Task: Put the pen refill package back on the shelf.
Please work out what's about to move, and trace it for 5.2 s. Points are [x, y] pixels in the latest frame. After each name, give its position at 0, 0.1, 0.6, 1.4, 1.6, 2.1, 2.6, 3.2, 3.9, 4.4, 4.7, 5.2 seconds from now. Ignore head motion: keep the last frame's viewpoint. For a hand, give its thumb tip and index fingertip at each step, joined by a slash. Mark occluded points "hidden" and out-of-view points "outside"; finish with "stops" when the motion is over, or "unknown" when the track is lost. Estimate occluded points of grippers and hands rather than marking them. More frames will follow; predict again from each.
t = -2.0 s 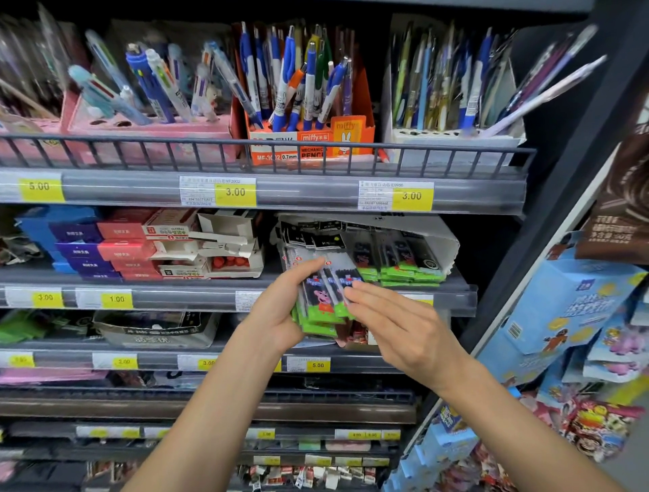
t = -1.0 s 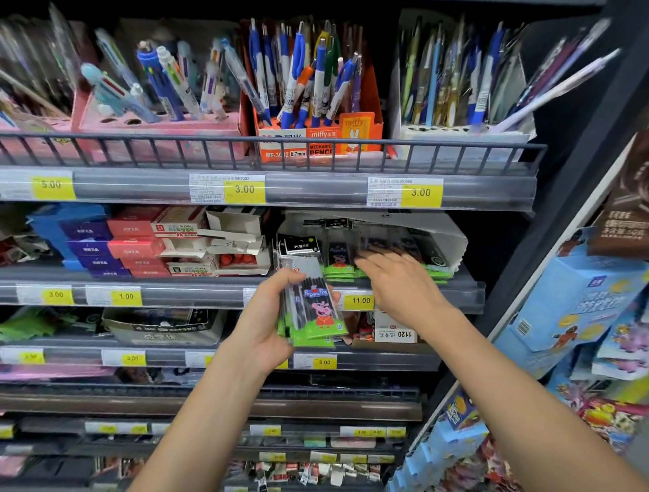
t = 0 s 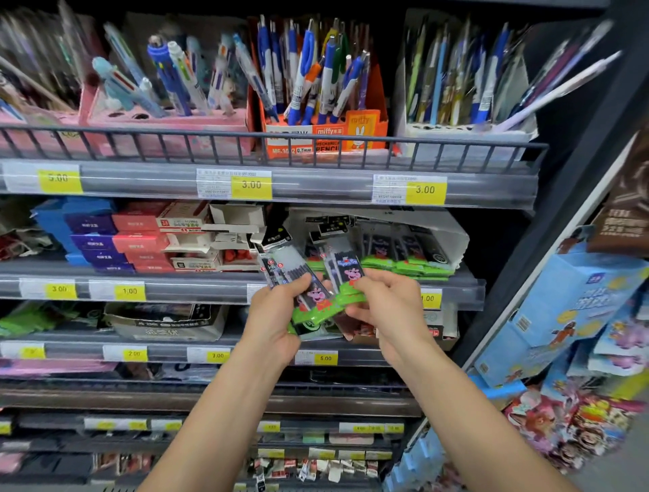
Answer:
green Peppa Pig refill pack: [296, 281] [294, 282] [297, 297] [319, 283] [319, 283] [317, 257] [323, 247] [316, 249] stops
black ioffice refill pack: hidden hidden hidden [295, 308] [294, 305] [288, 291] [280, 293] [285, 300] [346, 297] [424, 268] [439, 254] [438, 253]
left hand: [313, 279]/[317, 277] [310, 284]/[318, 283] [309, 298]/[317, 303] [315, 288]/[322, 299] [303, 282]/[317, 295] [307, 280]/[308, 281] [294, 276]/[297, 280] [290, 278]/[301, 283] [347, 278]/[356, 283] [411, 258]/[408, 270] [398, 265]/[398, 249] [399, 261]/[388, 255]
right hand: [354, 279]/[356, 269] [356, 267]/[363, 257] [345, 279]/[351, 258] [330, 315]/[319, 307] [330, 310]/[325, 309] [325, 265]/[333, 281] [321, 273]/[313, 265] [321, 258]/[337, 249] [411, 277]/[410, 257] [436, 291]/[429, 288] [446, 263]/[448, 261] [445, 286]/[438, 265]

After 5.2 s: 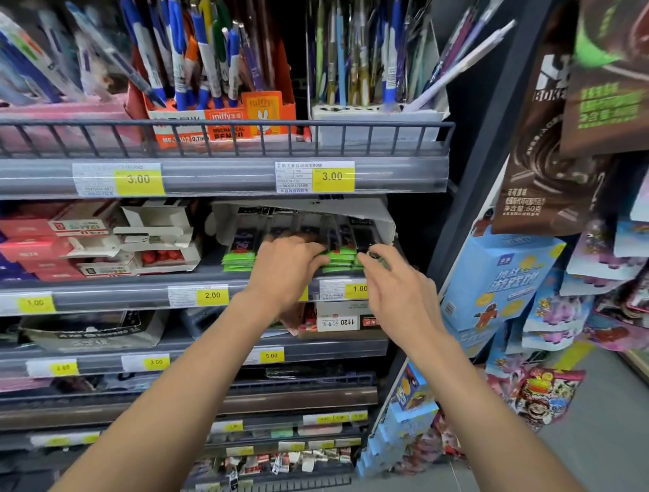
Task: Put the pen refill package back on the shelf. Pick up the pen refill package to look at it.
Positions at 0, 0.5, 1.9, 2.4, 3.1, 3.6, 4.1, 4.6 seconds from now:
left hand: [329, 252]/[321, 246] [334, 258]/[327, 248] outside outside outside outside outside outside
right hand: [373, 275]/[366, 254] [375, 265]/[367, 243] outside outside outside outside outside outside

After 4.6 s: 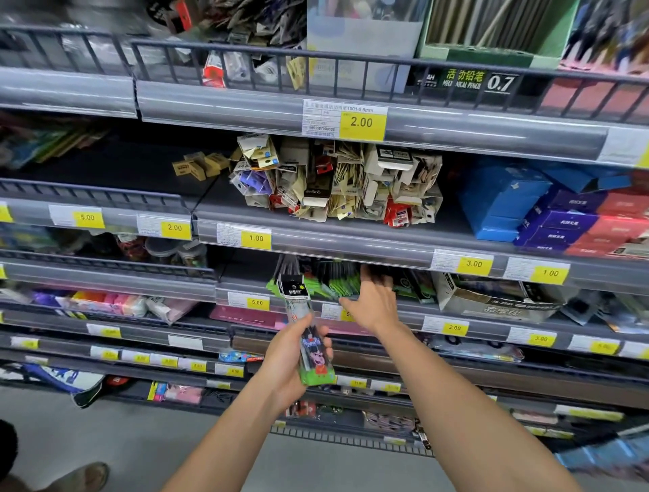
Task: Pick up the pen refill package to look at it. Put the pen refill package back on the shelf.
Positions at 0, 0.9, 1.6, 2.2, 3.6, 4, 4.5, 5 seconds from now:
green Peppa Pig refill pack: hidden hidden [340, 304] [457, 345] outside outside outside outside
green Peppa Pig refill pack: [310, 343] [341, 319] [335, 327] hidden outside outside outside outside
left hand: [315, 316]/[324, 328] [341, 296]/[346, 301] [326, 284]/[347, 302] [474, 339]/[479, 350] outside outside outside outside
right hand: [339, 296]/[365, 265] [364, 314]/[364, 296] [360, 333]/[358, 315] [451, 407]/[463, 376] outside outside outside outside

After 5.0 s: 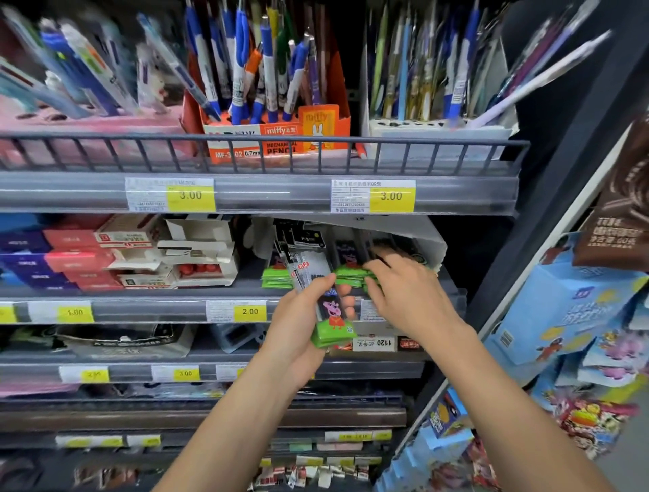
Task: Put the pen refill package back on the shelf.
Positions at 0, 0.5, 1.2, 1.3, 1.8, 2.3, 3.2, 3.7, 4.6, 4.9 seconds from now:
black ioffice refill pack: hidden hidden [302, 287] [301, 288] [273, 294] [270, 301] [280, 295] [297, 286] [296, 271] [294, 261]
green Peppa Pig refill pack: hidden hidden [307, 319] [305, 320] [283, 321] [282, 328] [287, 321] [292, 311] [270, 301] [267, 295]
green Peppa Pig refill pack: [319, 291] [323, 289] [347, 286] [349, 279] [348, 263] [339, 256] [343, 255] [341, 257] [341, 257] hidden
left hand: [335, 277]/[348, 288] [319, 285]/[346, 289] [328, 286]/[337, 293] [325, 286]/[328, 291] [290, 285]/[300, 286] [288, 288]/[299, 289] [296, 286]/[306, 289] [299, 286]/[314, 293] [291, 291]/[293, 291] [289, 287]/[291, 284]
right hand: [371, 276]/[373, 266] [366, 298]/[354, 295] [347, 308]/[343, 315] [348, 302]/[346, 307] [371, 285]/[375, 296] [342, 285]/[330, 272] [347, 272]/[351, 262] [317, 320]/[318, 295] [313, 275]/[319, 281] [310, 297]/[298, 265]

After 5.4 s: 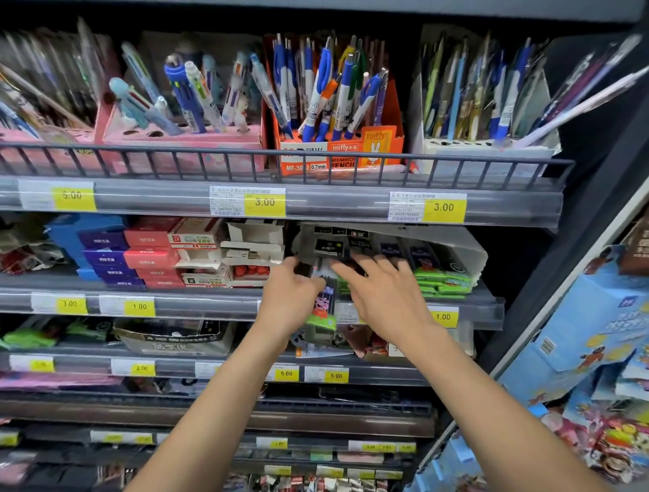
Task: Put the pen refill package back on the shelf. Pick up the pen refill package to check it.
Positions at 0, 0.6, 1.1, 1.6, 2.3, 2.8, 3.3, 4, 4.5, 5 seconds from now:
green Peppa Pig refill pack: [323, 289] [325, 265] [329, 266] [329, 258] [335, 256] [335, 256] [335, 256] [335, 256] hidden hidden
left hand: [320, 282]/[303, 262] [329, 269]/[328, 263] [341, 289]/[327, 258] [331, 273]/[332, 263] [362, 277]/[342, 268] [361, 278]/[339, 259] [347, 276]/[335, 261] [333, 289]/[318, 266] [74, 402]/[70, 384] outside
right hand: [356, 288]/[342, 263] [355, 279]/[362, 277] [371, 290]/[371, 270] [380, 281]/[383, 264] [412, 283]/[389, 270] [371, 283]/[363, 265] [394, 281]/[396, 270] [419, 290]/[423, 269] [127, 399]/[125, 378] [15, 355]/[42, 322]

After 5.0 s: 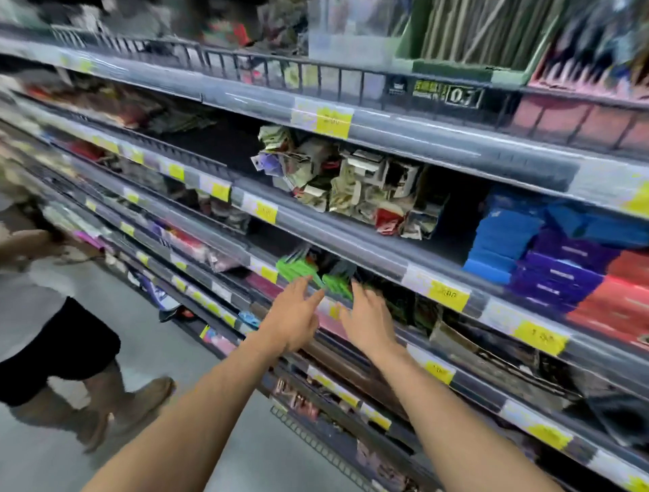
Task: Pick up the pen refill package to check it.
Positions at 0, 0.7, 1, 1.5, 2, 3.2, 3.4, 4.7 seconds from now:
green Peppa Pig refill pack: hidden hidden [303, 286] [280, 287] [298, 291] [280, 295] [290, 294] [232, 292]
black ioffice refill pack: hidden hidden hidden hidden hidden hidden [334, 275] [241, 296]
left hand: [314, 316]/[321, 285] [325, 275]/[334, 282] [310, 270]/[318, 270] [290, 271]/[297, 278] [307, 270]/[315, 277] [288, 278]/[299, 283] [298, 278]/[308, 284] [256, 298]/[260, 303]
right hand: [339, 304]/[356, 278] [345, 296]/[349, 281] [308, 307]/[318, 297] [327, 279]/[346, 271] [350, 292]/[350, 282] [345, 286]/[349, 287] [336, 290]/[339, 285] [314, 293]/[323, 269]

